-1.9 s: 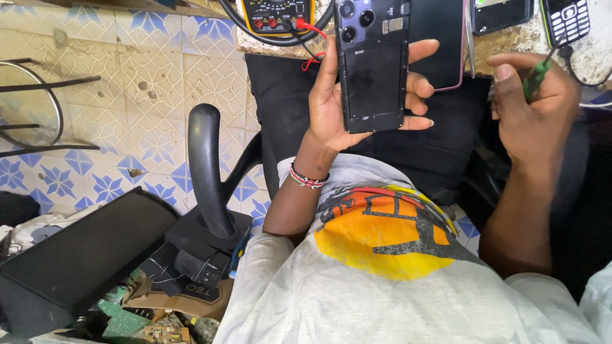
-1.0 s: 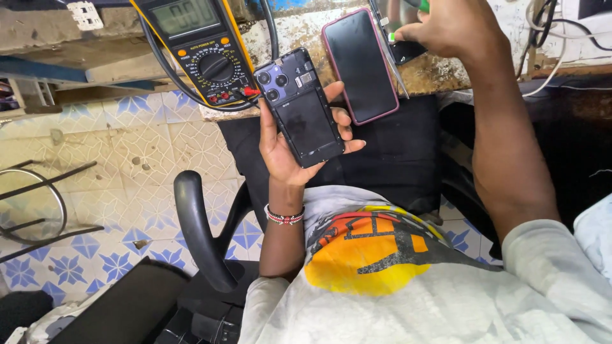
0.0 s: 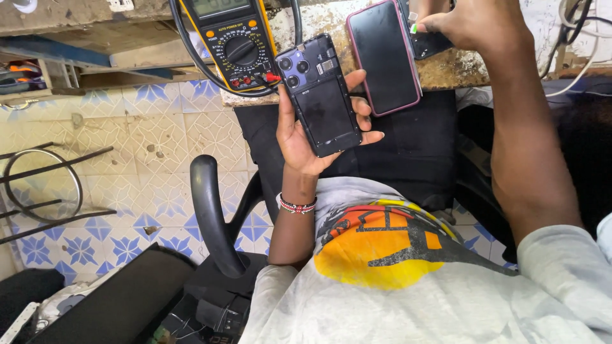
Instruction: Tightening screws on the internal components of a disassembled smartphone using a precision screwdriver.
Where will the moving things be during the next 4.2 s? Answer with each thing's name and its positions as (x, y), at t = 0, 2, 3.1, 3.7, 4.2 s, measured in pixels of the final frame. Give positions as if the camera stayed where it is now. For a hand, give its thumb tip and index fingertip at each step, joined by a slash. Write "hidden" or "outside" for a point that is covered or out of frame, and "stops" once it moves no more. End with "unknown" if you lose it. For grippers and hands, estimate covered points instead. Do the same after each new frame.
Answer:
black smartphone with back removed: (319, 96) (320, 98) (356, 109) (357, 107) (365, 108)
green precision screwdriver: hidden (501, 11) (398, 193) (404, 188) (395, 166)
metal battery plate with white label: hidden (442, 23) (362, 131) (359, 128) (370, 130)
left hand: (279, 89)/(364, 76) (283, 91)/(364, 76) (339, 112)/(379, 100) (357, 115)/(379, 98) (365, 117)/(376, 101)
right hand: (420, 26)/(435, 15) (475, 0)/(495, 4) (383, 138)/(379, 141) (384, 142)/(379, 143) (365, 174)/(395, 100)

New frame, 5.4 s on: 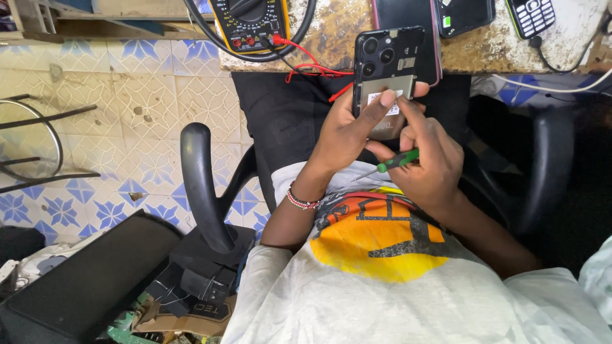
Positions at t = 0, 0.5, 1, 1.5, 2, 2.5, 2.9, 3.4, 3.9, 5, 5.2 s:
black smartphone with back removed: (386, 84) (343, 72) (351, 79) (351, 90) (353, 97) (355, 99) (357, 88) (363, 81) stops
green precision screwdriver: (394, 162) (507, 47) (489, 10) (469, 72) (464, 92) (463, 111) (443, 119) (437, 116) (427, 113) (478, 67) (499, 30)
metal battery plate with white label: (385, 108) (349, 90) (356, 97) (356, 110) (359, 117) (359, 119) (361, 109) (363, 104) stops
left hand: (391, 95)/(413, 86) (368, 86)/(378, 61) (367, 97)/(377, 48) (361, 100)/(385, 54) (364, 108)/(394, 67) (370, 107)/(391, 68) (373, 99)/(397, 88) (376, 98)/(392, 82) (371, 99)/(385, 78) (377, 94)/(394, 80) (377, 90)/(392, 80)
right hand: (369, 140)/(402, 102) (496, 70)/(519, 55) (496, 10)/(497, 9) (496, 64)/(485, 68) (488, 87)/(480, 86) (467, 113)/(478, 108) (458, 130)/(466, 124) (449, 124)/(456, 118) (447, 130)/(455, 117) (485, 73)/(489, 64) (500, 40)/(511, 30)

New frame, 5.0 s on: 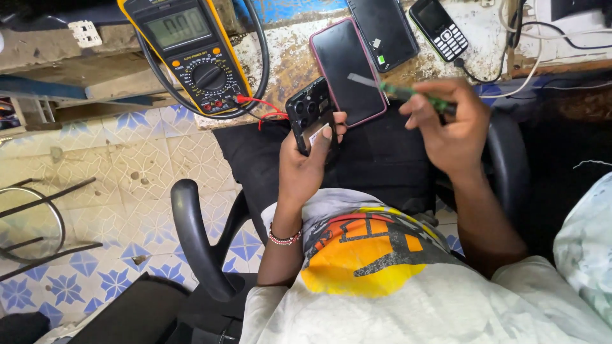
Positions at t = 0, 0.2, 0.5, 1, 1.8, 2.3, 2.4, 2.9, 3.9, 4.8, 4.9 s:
black smartphone with back removed: (314, 118) (310, 118) (310, 121) (308, 128) (324, 133) (327, 135) (328, 135) (327, 138) stops
green precision screwdriver: (406, 93) (421, 59) (416, 66) (417, 76) (365, 144) stops
metal battery plate with white label: (319, 134) (317, 135) (317, 139) (316, 142) (327, 149) (330, 150) (330, 151) (329, 154) stops
left hand: (329, 129)/(340, 115) (325, 126)/(339, 115) (324, 126)/(340, 116) (307, 124)/(332, 103) (324, 146)/(340, 120) (321, 141)/(340, 118) (317, 137)/(341, 118) (309, 133)/(349, 127) (308, 141)/(344, 124) stops
right hand: (413, 96)/(415, 88) (424, 67)/(431, 58) (417, 72)/(423, 63) (420, 80)/(426, 73) (377, 145)/(381, 147) (377, 146)/(380, 148) (377, 146)/(380, 149) (379, 149)/(381, 153) (378, 150)/(385, 151) stops

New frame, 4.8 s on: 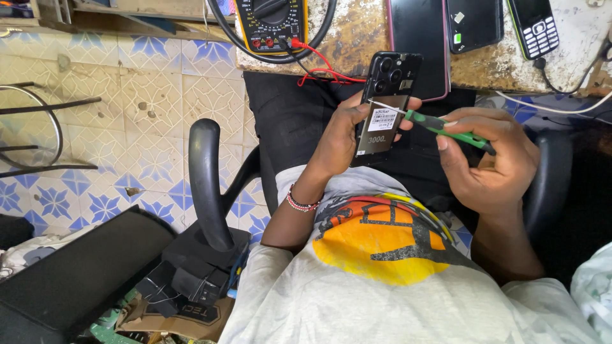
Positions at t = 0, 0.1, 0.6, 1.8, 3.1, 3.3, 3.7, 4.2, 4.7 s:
black smartphone with back removed: (386, 107) (386, 107) (384, 102) (383, 87) (375, 96) (375, 95) (367, 97) (365, 101) (367, 103)
green precision screwdriver: (432, 124) (432, 124) (433, 125) (431, 133) (504, 62) (500, 62) (491, 78) (477, 104) (480, 106)
metal battery plate with white label: (382, 125) (382, 125) (380, 118) (379, 106) (374, 111) (375, 111) (370, 113) (367, 119) (369, 121)
left hand: (371, 102)/(406, 96) (371, 101)/(408, 97) (374, 112)/(405, 92) (378, 115)/(400, 92) (347, 73)/(399, 76) (349, 74)/(403, 79) (330, 67)/(404, 60) (325, 70)/(411, 66) (327, 72)/(415, 72)
right hand: (441, 132)/(453, 129) (442, 132)/(453, 128) (442, 133)/(455, 128) (443, 144)/(447, 129) (506, 70)/(515, 61) (499, 69)/(509, 61) (502, 81)/(508, 78) (491, 105)/(494, 99) (491, 105)/(498, 102)

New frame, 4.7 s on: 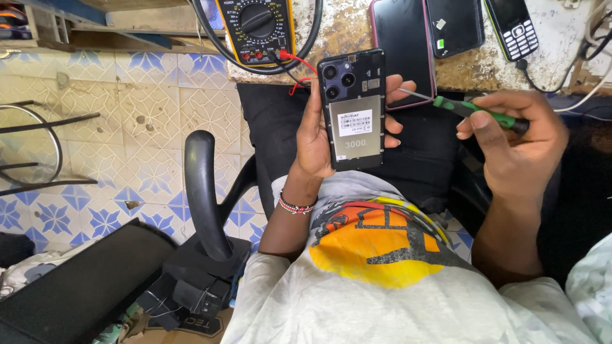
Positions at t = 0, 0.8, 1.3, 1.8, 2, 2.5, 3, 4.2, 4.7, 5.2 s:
black smartphone with back removed: (353, 110) (354, 109) (352, 105) (355, 106) (357, 105) (350, 101) (352, 98) (346, 98) (351, 102) (352, 105)
green precision screwdriver: (462, 108) (462, 112) (450, 134) (443, 131) (433, 130) (423, 128) (425, 129) (478, 51) (463, 93) (460, 107)
metal battery plate with white label: (356, 127) (357, 127) (355, 123) (358, 124) (360, 122) (355, 118) (355, 116) (352, 114) (356, 118) (356, 121)
left hand: (312, 81)/(397, 78) (314, 85)/(395, 77) (310, 85)/(385, 69) (315, 88)/(384, 68) (321, 95)/(381, 69) (316, 94)/(373, 66) (320, 93)/(375, 69) (307, 77)/(385, 71) (311, 79)/(391, 71) (312, 80)/(393, 76)
right hand: (472, 107)/(480, 104) (465, 115)/(480, 109) (457, 137)/(470, 132) (450, 136)/(461, 130) (461, 130)/(462, 156) (453, 130)/(453, 147) (434, 142)/(446, 124) (485, 60)/(490, 51) (482, 88)/(479, 89) (475, 102)/(476, 102)

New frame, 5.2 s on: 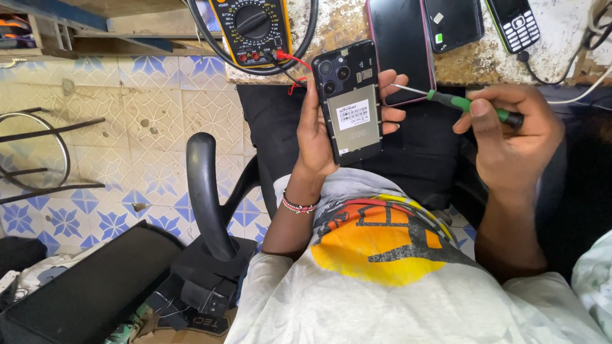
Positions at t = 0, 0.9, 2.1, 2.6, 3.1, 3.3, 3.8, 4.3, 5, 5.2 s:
black smartphone with back removed: (349, 103) (353, 103) (336, 93) (335, 93) (335, 92) (334, 92) (335, 92) (338, 93) (336, 100) (332, 101)
green precision screwdriver: (458, 102) (447, 120) (391, 163) (392, 159) (386, 157) (390, 159) (392, 158) (398, 155) (493, 103) (496, 103)
metal battery plate with white label: (354, 119) (357, 121) (343, 106) (340, 106) (341, 108) (341, 107) (339, 106) (346, 106) (341, 109) (338, 110)
left hand: (308, 79)/(390, 73) (314, 84)/(386, 68) (301, 79)/(355, 53) (302, 80)/(357, 65) (303, 80)/(354, 57) (303, 79)/(355, 59) (301, 77)/(355, 55) (305, 72)/(367, 54) (298, 74)/(368, 58) (293, 76)/(367, 65)
right hand: (472, 97)/(474, 97) (459, 125)/(471, 122) (405, 176)/(410, 155) (406, 168)/(411, 158) (408, 159)/(415, 163) (401, 172)/(407, 151) (403, 163)/(399, 150) (404, 161)/(405, 147) (509, 121)/(505, 101) (508, 123)/(504, 102)

